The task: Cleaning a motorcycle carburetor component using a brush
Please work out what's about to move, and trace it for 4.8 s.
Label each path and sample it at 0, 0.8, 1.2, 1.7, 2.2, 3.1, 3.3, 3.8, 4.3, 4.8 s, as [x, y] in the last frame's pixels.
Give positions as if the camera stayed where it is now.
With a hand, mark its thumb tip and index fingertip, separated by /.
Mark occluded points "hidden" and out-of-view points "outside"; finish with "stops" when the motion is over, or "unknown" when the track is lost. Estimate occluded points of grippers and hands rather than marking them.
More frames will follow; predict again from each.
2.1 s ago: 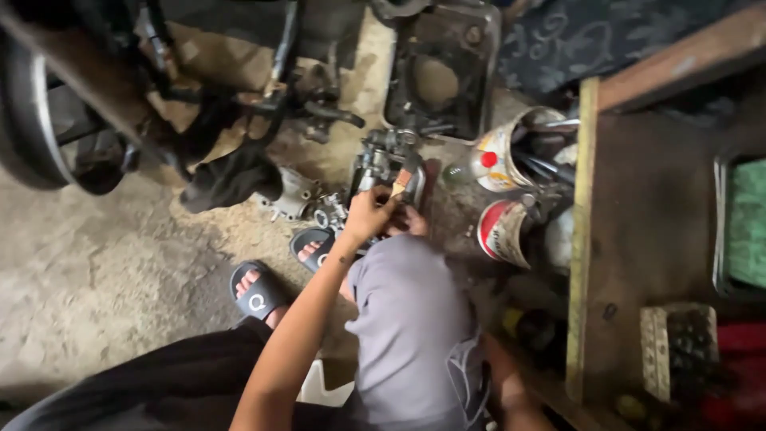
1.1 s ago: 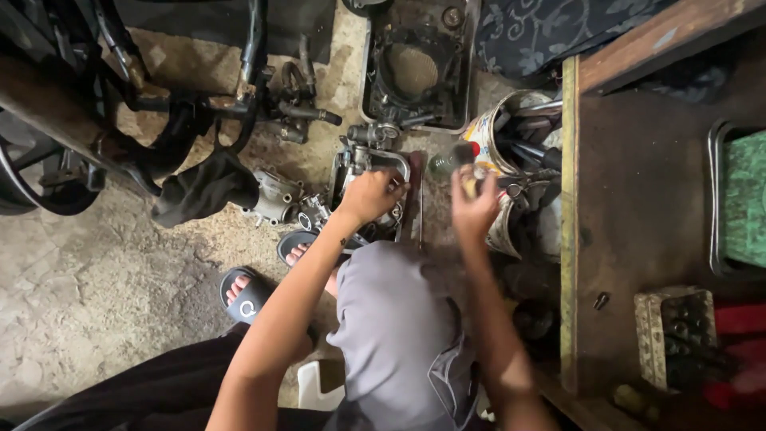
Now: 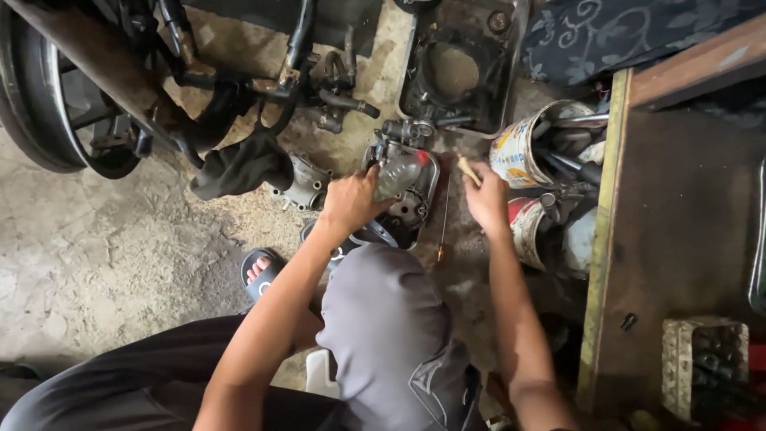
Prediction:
wooden paintbrush with red tip: [467, 169] [442, 165] [436, 171] [437, 173] [430, 174] [435, 167] [434, 170] [438, 168] [440, 164] [440, 172]
clear plastic bottle with red cap: [399, 175] [401, 187] [405, 189] stops
left hand: [391, 206]/[375, 171] [404, 208]/[381, 185] [408, 208]/[384, 184] [412, 208]/[385, 187] stops
right hand: [464, 177]/[466, 166] [450, 162]/[452, 165] [435, 168]/[439, 168] [437, 171]/[438, 172] [430, 170]/[433, 168] [435, 166]/[438, 167] [434, 166]/[435, 168] [433, 168]/[435, 168] [437, 163]/[440, 163] [436, 171]/[438, 170]

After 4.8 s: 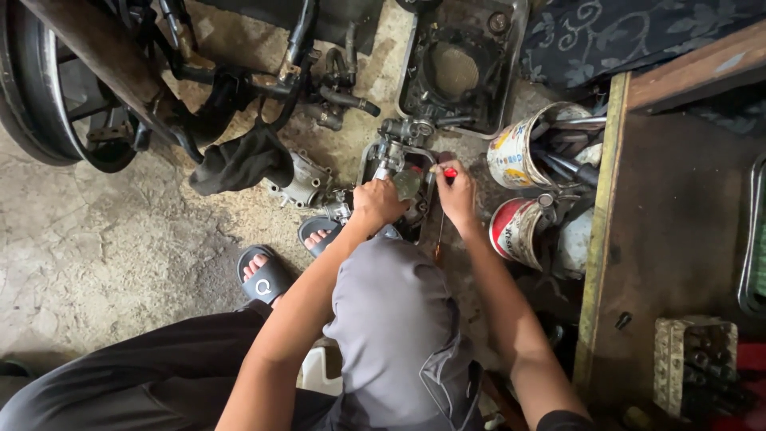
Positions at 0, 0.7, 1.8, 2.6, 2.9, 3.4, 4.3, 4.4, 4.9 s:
wooden paintbrush with red tip: [439, 170] [435, 172] [440, 172] [431, 177] [433, 177] [431, 177] [422, 183] [422, 181] [453, 166]
clear plastic bottle with red cap: [407, 183] [407, 183] [395, 154] [353, 134] [350, 148] [348, 148] [333, 153] stops
left hand: [413, 202]/[386, 187] [416, 200]/[388, 187] [390, 188]/[374, 152] [364, 154]/[338, 124] [360, 162]/[338, 131] [353, 163]/[336, 138] [344, 189]/[303, 156] [337, 194]/[302, 166] [230, 265]/[208, 221]
right hand: [435, 169]/[437, 168] [435, 166]/[432, 166] [442, 176]/[443, 169] [432, 175]/[431, 170] [435, 172]/[436, 170] [435, 172]/[435, 170] [421, 185]/[422, 179] [419, 182]/[419, 177] [460, 161]/[457, 170]

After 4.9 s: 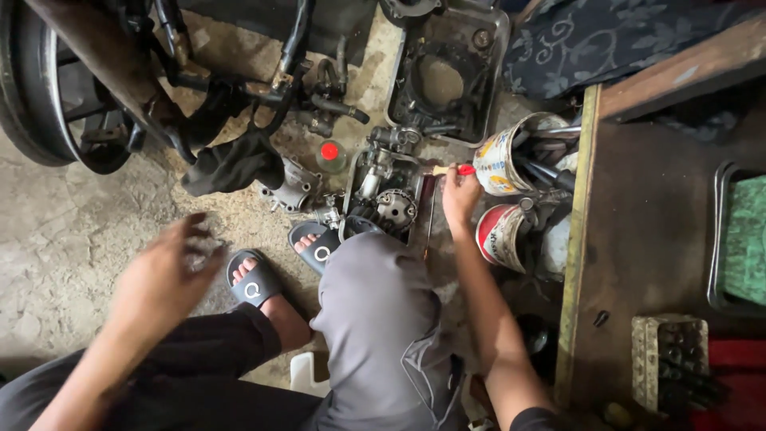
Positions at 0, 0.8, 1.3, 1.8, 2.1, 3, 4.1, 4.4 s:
wooden paintbrush with red tip: [445, 170] [417, 195] [411, 161] [419, 157] [435, 177] [418, 175] [476, 152] [449, 146]
left hand: [233, 256]/[212, 214] [209, 251]/[173, 205] [223, 250]/[189, 201] [229, 260]/[192, 208] [237, 265]/[202, 213] [239, 262]/[205, 211] [310, 279]/[277, 237] [306, 285]/[271, 242]
right hand: [452, 164]/[449, 173] [414, 189]/[413, 183] [408, 160]/[417, 173] [413, 159]/[417, 173] [428, 176]/[429, 170] [410, 175]/[413, 183] [475, 142]/[476, 141] [442, 149]/[443, 142]

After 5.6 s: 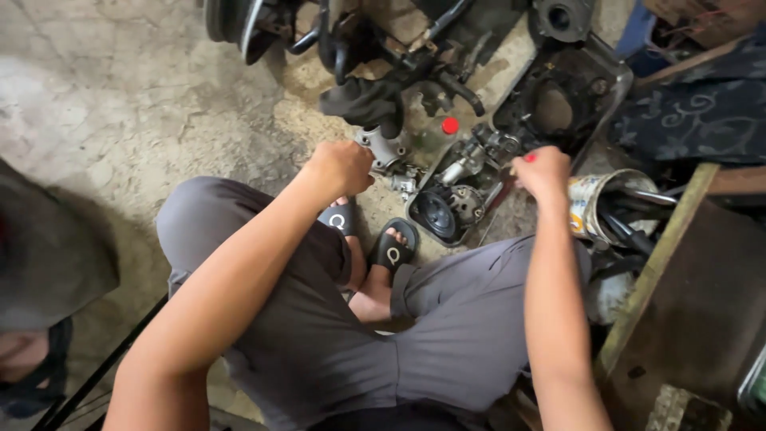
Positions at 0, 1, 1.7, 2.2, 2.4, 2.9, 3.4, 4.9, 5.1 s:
wooden paintbrush with red tip: [517, 165] [491, 143] [505, 137] [527, 142] [530, 137] [571, 116] [513, 131] [415, 174] [418, 193]
silver metal carburetor component: [403, 182] [403, 182] [405, 180] [394, 182] [393, 186] [416, 145] [364, 106] [358, 132] [359, 132]
left hand: [373, 179]/[361, 167] [400, 161]/[375, 120] [409, 176]/[394, 180] [400, 188]/[387, 184] [399, 197]/[385, 190] [418, 155]/[392, 142] [325, 108]/[344, 110] [314, 98]/[356, 112] [321, 102]/[360, 117]
right hand: [517, 164]/[518, 169] [499, 133]/[497, 137] [513, 126]/[507, 132] [560, 121]/[535, 132] [567, 122]/[539, 131] [600, 112]/[578, 109] [538, 124]/[517, 114] [403, 182]/[406, 172] [410, 192]/[409, 187]

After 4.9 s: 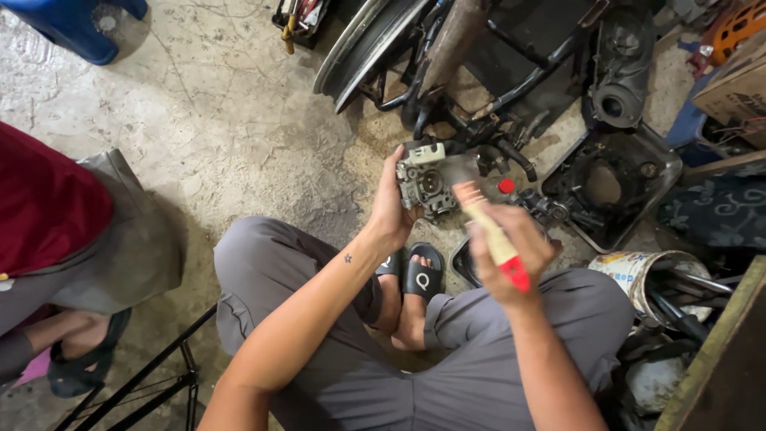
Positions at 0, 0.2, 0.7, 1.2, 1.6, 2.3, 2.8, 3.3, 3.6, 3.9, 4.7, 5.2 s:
wooden paintbrush with red tip: [482, 219] [480, 237] [497, 220] [480, 236] [493, 238] [470, 240] [496, 231] [473, 243] [482, 234] [502, 232] [560, 212] [509, 216]
silver metal carburetor component: [425, 180] [426, 180] [432, 184] [430, 182] [433, 182] [413, 164] [405, 165] [410, 167] [415, 170] [417, 178] [417, 177] [435, 194]
left hand: [399, 148]/[429, 163] [404, 151]/[431, 167] [411, 151]/[436, 170] [413, 152]/[432, 172] [417, 150]/[431, 168] [394, 142]/[415, 156] [385, 139]/[405, 156] [391, 137]/[412, 155] [399, 140]/[417, 159] [403, 146]/[418, 165] [395, 139]/[424, 162] [430, 151]/[447, 182]
right hand: [471, 224]/[473, 217] [473, 234]/[473, 230] [488, 223]/[483, 219] [477, 231]/[475, 229] [485, 224]/[480, 223] [465, 238]/[460, 231] [483, 227]/[475, 224] [473, 238]/[467, 233] [482, 232]/[476, 228] [492, 231]/[484, 231] [551, 208]/[552, 200] [506, 217]/[501, 210]

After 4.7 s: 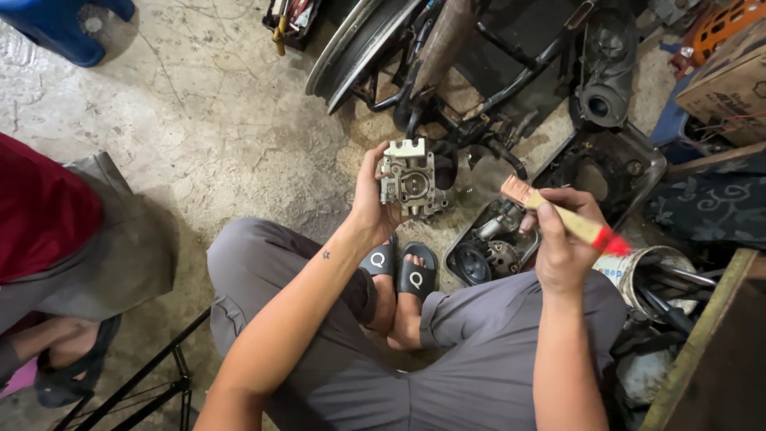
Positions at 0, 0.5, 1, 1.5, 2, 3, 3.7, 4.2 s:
wooden paintbrush with red tip: [551, 210] [501, 214] [525, 203] [568, 200] [519, 214] [526, 204] [521, 207] [503, 213]
silver metal carburetor component: [410, 177] [428, 194] [436, 205] [432, 202] [440, 192] [433, 196] [433, 189] [433, 181]
left hand: [388, 140]/[417, 162] [423, 151]/[439, 182] [434, 167]/[446, 197] [433, 161]/[446, 195] [435, 157]/[450, 185] [419, 163]/[441, 183] [413, 159]/[438, 174] [411, 156]/[431, 168]
right hand: [542, 205]/[542, 198] [499, 215]/[494, 208] [503, 206]/[507, 201] [539, 202]/[544, 198] [499, 208]/[511, 208] [506, 195]/[516, 203] [501, 197]/[512, 203] [486, 203]/[498, 207]

